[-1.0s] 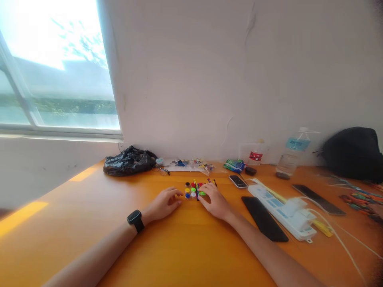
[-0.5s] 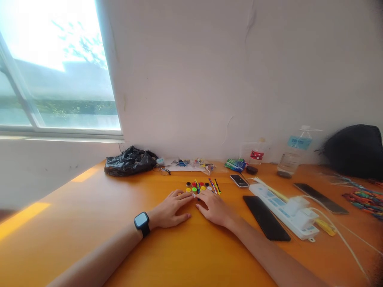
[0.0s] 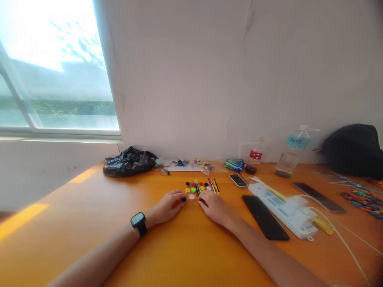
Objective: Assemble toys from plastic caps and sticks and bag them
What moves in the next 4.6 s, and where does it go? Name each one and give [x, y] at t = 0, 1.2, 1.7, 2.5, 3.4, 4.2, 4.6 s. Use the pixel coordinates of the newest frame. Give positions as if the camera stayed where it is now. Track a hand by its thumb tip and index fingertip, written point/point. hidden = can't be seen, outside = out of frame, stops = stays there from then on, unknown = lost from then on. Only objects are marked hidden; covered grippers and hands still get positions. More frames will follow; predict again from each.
blue plastic cap: [184, 199] [190, 217] [190, 217] [192, 218] [190, 219] [175, 200] [172, 198]
blue plastic stick: [198, 195] [198, 195] [186, 203] [192, 216] [193, 218] [179, 201] [165, 191]
left hand: [184, 203]/[190, 199] [187, 202]/[189, 193] [189, 206]/[192, 205] [192, 220]/[192, 219] [190, 223]/[192, 221] [175, 204]/[183, 204] [181, 208]/[194, 197]
right hand: [201, 201]/[200, 204] [208, 188]/[204, 185] [195, 198]/[195, 195] [194, 216]/[195, 215] [199, 200]/[200, 203] [199, 202]/[201, 203] [201, 199]/[201, 202]

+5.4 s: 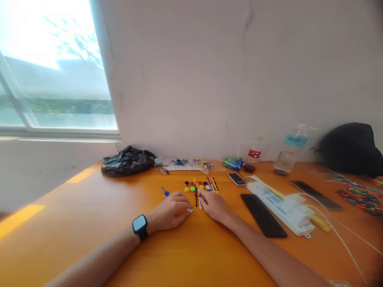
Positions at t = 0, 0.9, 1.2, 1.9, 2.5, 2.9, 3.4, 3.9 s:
white plastic stick: [199, 200] [191, 202] [189, 202] [191, 201] [192, 203] [196, 207] [195, 209] [190, 196]
left hand: [190, 212]/[194, 213] [189, 206]/[189, 203] [186, 204]/[188, 204] [188, 204]/[191, 207] [190, 208]/[191, 212] [191, 210]/[190, 214] [190, 208]/[190, 210] [183, 197]/[189, 197]
right hand: [201, 198]/[199, 200] [192, 203]/[193, 206] [192, 202]/[192, 200] [191, 201]/[194, 201] [194, 199]/[195, 202] [200, 195]/[197, 197] stops

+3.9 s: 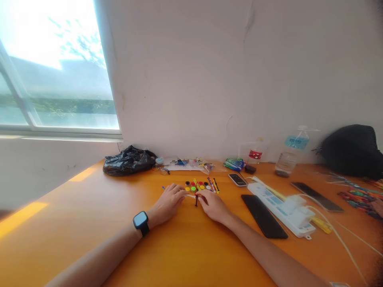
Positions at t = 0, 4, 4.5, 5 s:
white plastic stick: [190, 196] [169, 187] stops
black plastic cap: [187, 183] [186, 210] stops
black plastic stick: [196, 201] [186, 211] [184, 203] [184, 207]
right hand: [200, 198]/[195, 196] [193, 216]/[187, 208] [192, 204]/[190, 203] [192, 208]/[191, 207]

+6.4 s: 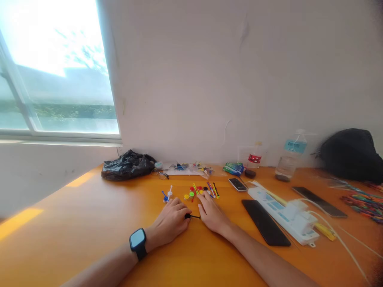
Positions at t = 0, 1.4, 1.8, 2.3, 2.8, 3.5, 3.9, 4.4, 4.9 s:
black plastic cap: [187, 216] hidden hidden [164, 200] stops
black plastic stick: [193, 217] hidden [163, 200] stops
green plastic cap: [191, 195] [191, 195] [185, 211] [192, 220] stops
green plastic stick: [196, 190] [193, 206] [191, 212] [190, 206] [190, 213] [190, 214] [191, 217] stops
left hand: [186, 217]/[191, 217] [176, 203]/[182, 195] [185, 210]/[185, 213] [191, 221]/[194, 215] [185, 213]/[188, 217] [187, 216]/[190, 220] [187, 220]/[191, 222] stops
right hand: [200, 204]/[196, 201] [205, 210]/[199, 212] [198, 213]/[198, 215] [197, 210]/[196, 212] [193, 215]/[190, 216] [193, 216]/[192, 216] [195, 220]/[196, 220] stops

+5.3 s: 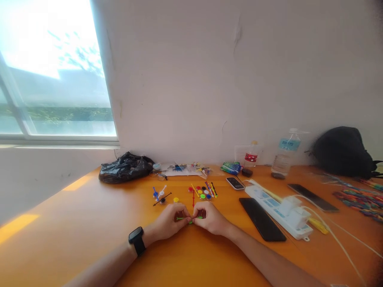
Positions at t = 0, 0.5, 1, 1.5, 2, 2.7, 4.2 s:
green plastic cap: [191, 221] [191, 222] [190, 220] [187, 220] hidden hidden [163, 194]
green plastic stick: [190, 218] [194, 219] [191, 219] [193, 221] [158, 187] hidden [161, 192]
red plastic stick: [193, 199] [193, 199] [193, 199] [193, 200] [187, 215] [184, 217] hidden
left hand: [191, 218]/[189, 223] [194, 221]/[190, 223] [193, 222]/[191, 220] [187, 225]/[188, 220] [169, 197]/[169, 190] [173, 202]/[178, 200] [181, 208]/[185, 207]
right hand: [194, 221]/[195, 221] [195, 221]/[195, 222] [195, 204]/[192, 209] [196, 207]/[192, 210] [198, 210]/[193, 212] [193, 215]/[194, 217] [203, 196]/[197, 196]

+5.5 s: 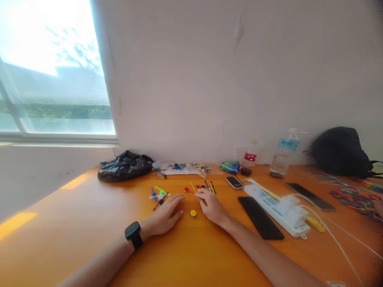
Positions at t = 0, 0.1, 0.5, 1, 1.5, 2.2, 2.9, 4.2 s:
red plastic stick: [191, 195] [191, 195] [190, 209] [190, 201] [186, 211] [186, 212] [187, 214] [189, 215]
red plastic cap: [186, 190] [182, 192] [182, 203] [184, 211] [183, 215] [183, 215] [186, 216] [187, 217]
left hand: [182, 211]/[187, 199] [180, 213]/[185, 194] [181, 210]/[185, 206] [183, 214]/[185, 214] [185, 219]/[184, 209] [186, 222]/[187, 219] [187, 216]/[187, 219] [185, 213]/[186, 218]
right hand: [200, 198]/[193, 202] [199, 199]/[191, 201] [200, 201]/[196, 206] [201, 201]/[196, 202] [193, 212]/[189, 213] [191, 214]/[186, 218] [195, 221]/[190, 223] [192, 217]/[190, 221]

